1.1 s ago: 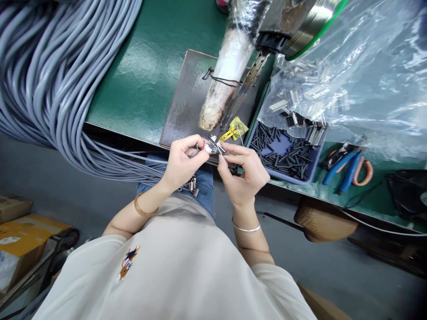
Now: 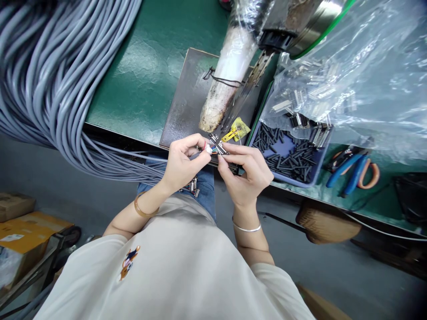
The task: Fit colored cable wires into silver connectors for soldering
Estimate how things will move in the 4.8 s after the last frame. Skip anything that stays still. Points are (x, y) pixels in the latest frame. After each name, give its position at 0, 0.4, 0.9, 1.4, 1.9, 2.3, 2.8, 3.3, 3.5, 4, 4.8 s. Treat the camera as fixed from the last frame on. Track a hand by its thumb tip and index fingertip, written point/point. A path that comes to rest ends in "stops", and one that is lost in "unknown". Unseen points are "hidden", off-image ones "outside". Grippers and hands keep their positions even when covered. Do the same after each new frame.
grey cable with colored wires: (204, 149) (203, 150) (203, 149) (203, 148) (202, 159) (202, 152) (203, 148) (203, 147) (203, 148) (204, 146) (203, 154)
thin silver solder wire: (239, 136) (242, 138) (240, 137) (237, 135) (256, 137) (241, 144) (241, 138) stops
left hand: (211, 152)/(204, 157) (209, 154)/(202, 158) (209, 153)/(204, 159) (210, 153)/(203, 156) (213, 164)/(203, 163) (210, 156)/(202, 158) (211, 152)/(204, 154) (210, 152)/(204, 153) (211, 153)/(204, 153) (212, 149)/(204, 151) (218, 159)/(204, 159)
right hand: (219, 156)/(221, 160) (220, 158)/(220, 164) (219, 157)/(223, 162) (217, 156)/(219, 161) (274, 176)/(298, 166) (221, 162)/(220, 166) (222, 157)/(222, 161) (219, 157)/(220, 163) (220, 157)/(222, 164) (221, 154)/(219, 157) (222, 157)/(222, 162)

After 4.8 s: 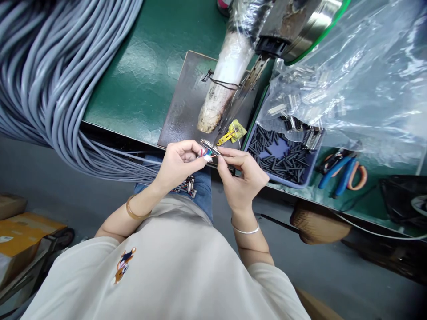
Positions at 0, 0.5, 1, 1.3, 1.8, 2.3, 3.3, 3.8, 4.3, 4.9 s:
silver multi-pin connector: (210, 148) (210, 145) (212, 142) (210, 145) (209, 145) (209, 142) (212, 162) (209, 179) (206, 174) (205, 160)
grey cable with colored wires: (201, 155) (201, 152) (201, 148) (200, 151) (200, 152) (200, 149) (199, 165) (192, 184) (191, 176) (192, 165)
thin silver solder wire: (238, 140) (237, 139) (235, 137) (236, 141) (236, 139) (233, 137) (239, 140) (225, 149) (242, 159) (233, 150)
left hand: (215, 160)/(201, 159) (210, 156)/(201, 157) (210, 151)/(202, 154) (210, 153)/(200, 156) (209, 156)/(201, 159) (208, 152)/(202, 155) (216, 170)/(200, 171) (197, 188)/(196, 183) (203, 186)/(194, 181) (203, 170)/(192, 166)
right hand: (219, 157)/(219, 163) (217, 158)/(217, 162) (216, 154)/(215, 157) (214, 158)/(214, 163) (216, 157)/(214, 161) (215, 152)/(215, 155) (221, 176)/(225, 182) (215, 174)/(222, 180) (214, 179)/(214, 173) (230, 173)/(232, 170)

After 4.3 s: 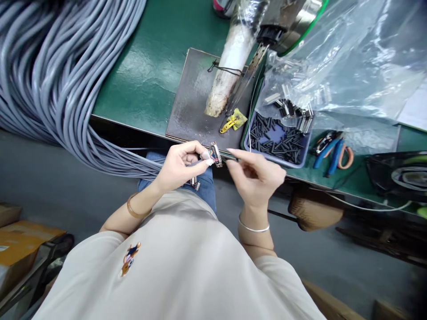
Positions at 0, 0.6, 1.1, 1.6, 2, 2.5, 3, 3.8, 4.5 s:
silver multi-pin connector: (216, 155) (214, 144) (219, 155) (220, 155) (214, 150) (214, 139) (217, 132) (219, 129) (221, 126)
grey cable with colored wires: (203, 157) (202, 149) (205, 151) (205, 157) (199, 147) (202, 144) (205, 140) (207, 136) (208, 136)
thin silver solder wire: (250, 136) (239, 132) (241, 130) (242, 136) (238, 132) (233, 131) (242, 118) (240, 116) (238, 117)
left hand: (214, 165)/(205, 163) (213, 153)/(201, 151) (214, 151)/(207, 153) (212, 159)/(207, 160) (213, 149)/(202, 150) (217, 148)/(204, 149) (208, 143)/(207, 143) (211, 140)/(210, 139) (213, 138)/(213, 140)
right hand: (224, 158)/(225, 152) (237, 153)/(240, 149) (223, 156)/(226, 159) (238, 151)/(240, 154) (219, 160)/(215, 165) (219, 154)/(217, 153) (222, 146)/(223, 152) (222, 142)/(225, 147) (221, 138)/(223, 140)

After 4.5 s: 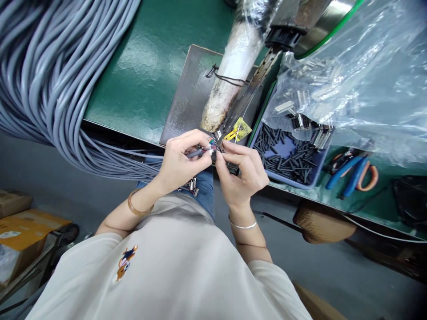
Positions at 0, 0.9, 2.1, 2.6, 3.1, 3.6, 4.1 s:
silver multi-pin connector: (218, 140) (218, 151) (217, 143) (216, 145) (218, 182) (212, 168) (215, 165)
grey cable with colored wires: (202, 151) (203, 159) (203, 149) (203, 150) (202, 182) (197, 170) (200, 170)
thin silver solder wire: (238, 132) (234, 139) (238, 130) (239, 134) (310, 149) (287, 136) (244, 148)
left hand: (209, 153)/(208, 157) (206, 164)/(205, 166) (211, 153)/(206, 154) (209, 154)/(204, 154) (205, 187)/(210, 187) (206, 176)/(202, 173) (209, 176)/(208, 175)
right hand: (218, 153)/(219, 157) (217, 164)/(216, 163) (221, 158)/(223, 161) (218, 158)/(219, 165) (313, 172)/(304, 170) (293, 153)/(290, 153) (223, 169)/(223, 175)

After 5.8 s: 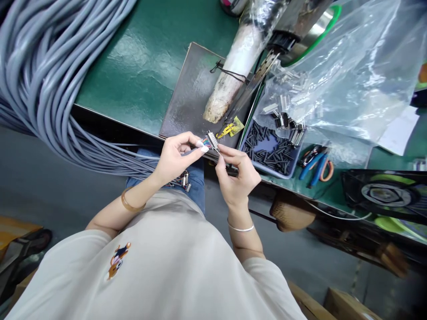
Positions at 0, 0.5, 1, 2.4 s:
silver multi-pin connector: (213, 141) (217, 133) (219, 132) (215, 132)
grey cable with colored wires: (200, 146) (205, 137) stops
thin silver solder wire: (241, 133) (240, 121) (240, 116) (234, 124)
left hand: (210, 150)/(201, 150) (216, 139)/(205, 141) (218, 138)/(207, 139) (220, 139)/(204, 141)
right hand: (220, 158)/(220, 163) (225, 150)/(224, 155) (222, 146)/(222, 149) (217, 144)/(217, 147)

